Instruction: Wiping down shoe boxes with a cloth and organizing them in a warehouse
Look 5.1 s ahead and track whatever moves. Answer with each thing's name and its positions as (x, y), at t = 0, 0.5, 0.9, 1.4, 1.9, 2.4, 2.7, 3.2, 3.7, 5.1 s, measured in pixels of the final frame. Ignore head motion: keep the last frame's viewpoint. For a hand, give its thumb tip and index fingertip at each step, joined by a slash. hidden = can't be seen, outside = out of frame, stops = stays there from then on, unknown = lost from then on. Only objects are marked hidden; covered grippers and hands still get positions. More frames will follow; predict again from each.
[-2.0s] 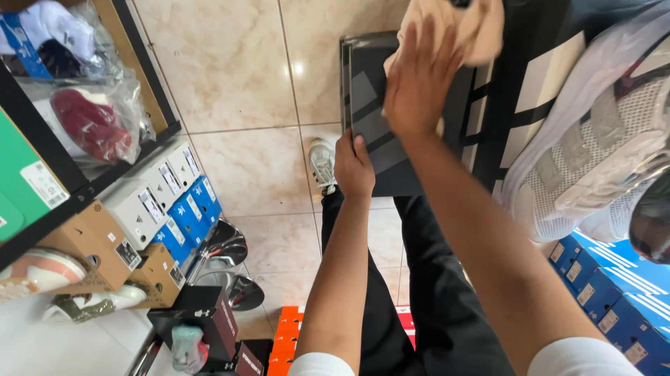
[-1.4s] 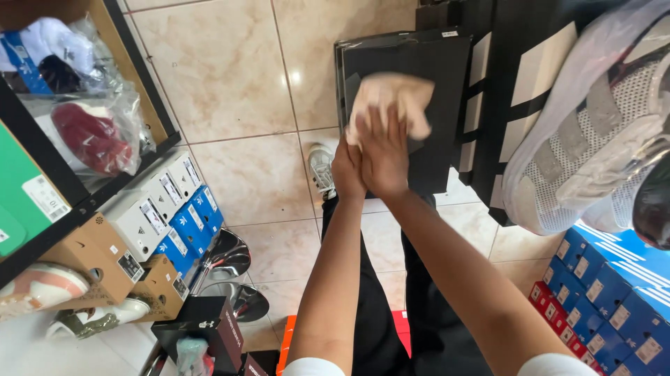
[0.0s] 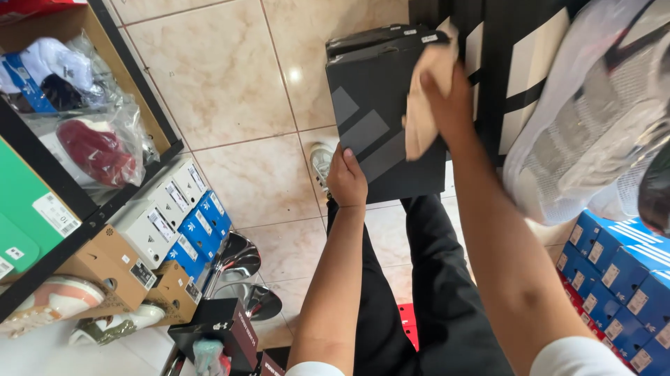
peach cleaning cloth: (426, 94) (427, 182) (372, 220) (319, 192) (363, 42) (389, 106) (433, 114) (395, 50) (392, 140) (451, 98)
left hand: (348, 149)/(342, 138) (346, 148)/(341, 138) (349, 152)/(339, 138) (334, 195)/(321, 185) (384, 78)/(383, 29) (398, 129)/(410, 102) (437, 135)/(448, 108) (435, 45)/(429, 27) (404, 169)/(413, 140) (460, 127)/(452, 92)
right hand: (419, 78)/(445, 60) (456, 177)/(449, 169) (383, 203)/(371, 207) (400, 176)/(442, 147) (396, 166)/(448, 124) (393, 177)/(449, 122) (399, 169)/(451, 124) (391, 175)/(449, 124) (415, 174)/(443, 121) (429, 237)/(475, 163)

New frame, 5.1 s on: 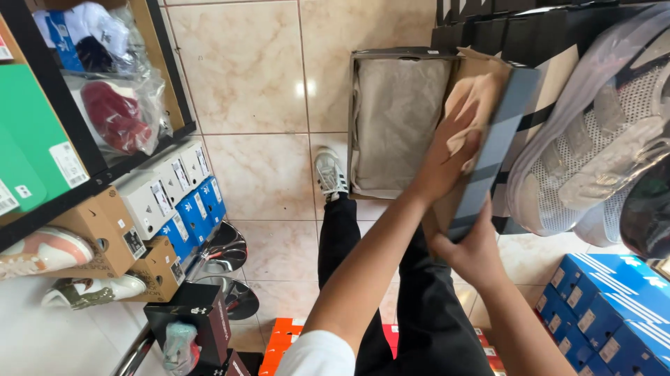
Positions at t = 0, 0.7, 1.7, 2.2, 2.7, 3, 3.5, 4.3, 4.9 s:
peach cleaning cloth: (468, 110) (446, 109) (465, 93) (445, 129) (420, 184) (284, 142) (302, 111) (243, 277) outside
black Adidas shoe box: (410, 131) (413, 134) (399, 128) (395, 125) (402, 124) (384, 109) (356, 124) (371, 292) outside
left hand: (473, 137)/(470, 105) (467, 145)/(445, 101) (488, 133)/(480, 92) (467, 163)/(468, 126) (413, 196)/(424, 185) (269, 123)/(283, 137) (314, 95)/(281, 52) (263, 248)/(272, 233) outside
right hand: (429, 238)/(481, 174) (469, 246)/(473, 208) (462, 241)/(471, 205) (451, 241)/(467, 207) (433, 245)/(455, 204) (331, 193)/(375, 140) (367, 190)/(361, 156) (470, 301)/(472, 259) outside

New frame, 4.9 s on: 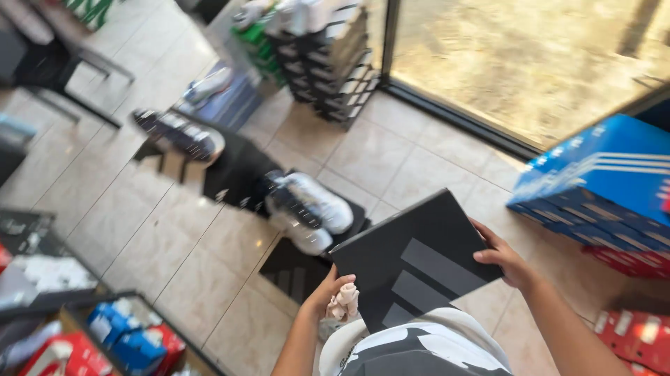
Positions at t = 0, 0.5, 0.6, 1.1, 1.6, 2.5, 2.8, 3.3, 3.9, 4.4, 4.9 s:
peach cleaning cloth: (343, 303) (468, 224) (488, 205) (475, 180) (482, 191) (479, 186) (470, 163) (401, 290) outside (313, 279) (298, 270)
black Adidas shoe box: (417, 261) (512, 178) (517, 164) (505, 161) (503, 176) (507, 174) (507, 174) (507, 174) (507, 174) (507, 174) hidden
left hand: (353, 279)/(350, 263) (464, 199)/(472, 217) (487, 181)/(495, 202) (482, 169)/(470, 173) (481, 179)/(473, 182) (481, 176)/(474, 170) (466, 156)/(460, 148) (388, 290)/(377, 280) outside (295, 301)/(299, 299) (270, 274)/(264, 274)
right hand: (481, 258)/(467, 223) (554, 206)/(537, 210) (528, 197)/(522, 208) (505, 199)/(505, 201) (511, 199)/(513, 204) (482, 192)/(478, 184) (472, 183)/(467, 162) (431, 286)/(394, 262) outside (316, 290)/(308, 281) (300, 282)/(293, 270)

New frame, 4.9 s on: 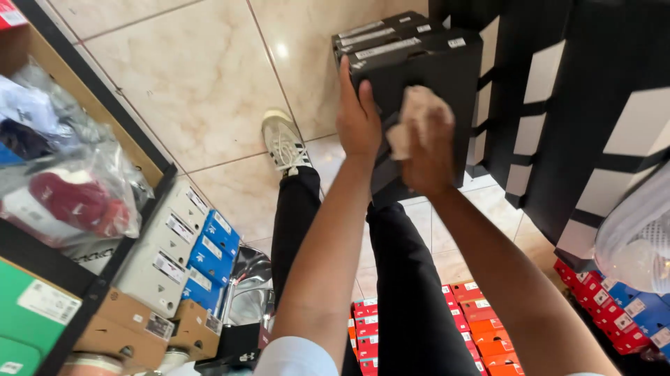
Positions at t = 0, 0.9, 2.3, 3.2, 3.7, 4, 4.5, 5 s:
peach cleaning cloth: (419, 120) (418, 21) (440, 141) (463, 63) (451, 105) (455, 114) (382, 207) (377, 209)
black Adidas shoe box: (414, 115) (408, 115) (411, 120) (403, 123) (393, 129) (395, 132) (387, 137) (405, 138)
left hand: (368, 86)/(345, 62) (362, 86)/(344, 61) (361, 84)/(348, 57) (368, 93)/(332, 70) (367, 92)/(334, 75) (365, 90)/(334, 75) (355, 98)/(328, 74) (367, 198)/(340, 148)
right hand: (400, 145)/(412, 115) (409, 60)/(413, 28) (404, 164)/(427, 142) (476, 44)/(457, 58) (461, 85)/(454, 69) (457, 94)/(451, 82) (387, 196)/(376, 191) (382, 201)/(381, 201)

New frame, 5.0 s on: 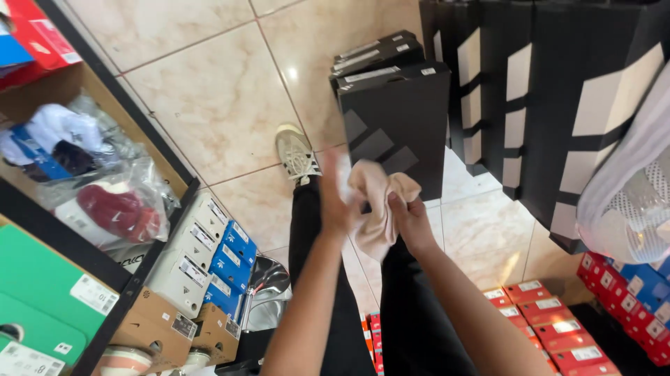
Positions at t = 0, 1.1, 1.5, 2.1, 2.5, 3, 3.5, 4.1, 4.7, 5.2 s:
peach cleaning cloth: (379, 206) (337, 160) (341, 177) (443, 182) (492, 167) (490, 165) (452, 201) (428, 178) (444, 175) (299, 169)
black Adidas shoe box: (395, 134) (397, 132) (398, 135) (403, 159) (417, 148) (408, 148) (402, 153) (405, 146) (408, 142) (376, 134)
left hand: (364, 189)/(339, 147) (341, 146)/(338, 135) (350, 159)/(346, 147) (454, 164)/(450, 152) (493, 214)/(497, 149) (503, 193)/(507, 168) (457, 214)/(453, 189) (436, 195)/(431, 165) (457, 206)/(449, 166) (283, 171)/(281, 156)
right hand: (383, 198)/(383, 199) (402, 157)/(448, 125) (403, 156)/(448, 124) (458, 232)/(482, 164) (477, 220)/(511, 160) (479, 226)/(501, 165) (476, 231)/(501, 170) (491, 231)/(514, 170) (495, 230)/(521, 167) (363, 201)/(389, 147)

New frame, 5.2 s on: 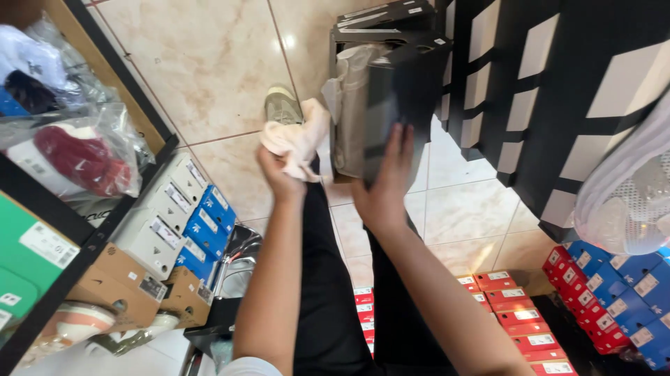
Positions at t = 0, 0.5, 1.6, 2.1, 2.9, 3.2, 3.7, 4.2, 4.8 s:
peach cleaning cloth: (296, 141) (347, 122) (264, 314) outside outside outside outside (662, 200) (661, 196)
black Adidas shoe box: (387, 110) (403, 94) (437, 305) outside outside outside outside outside outside
left hand: (278, 141)/(277, 125) (352, 96)/(337, 52) (279, 293)/(277, 215) outside/(444, 338) outside outside outside outside outside
right hand: (360, 181)/(396, 127) (367, 163)/(382, 132) outside/(564, 310) outside outside outside outside outside/(655, 208) (639, 203)/(628, 200)

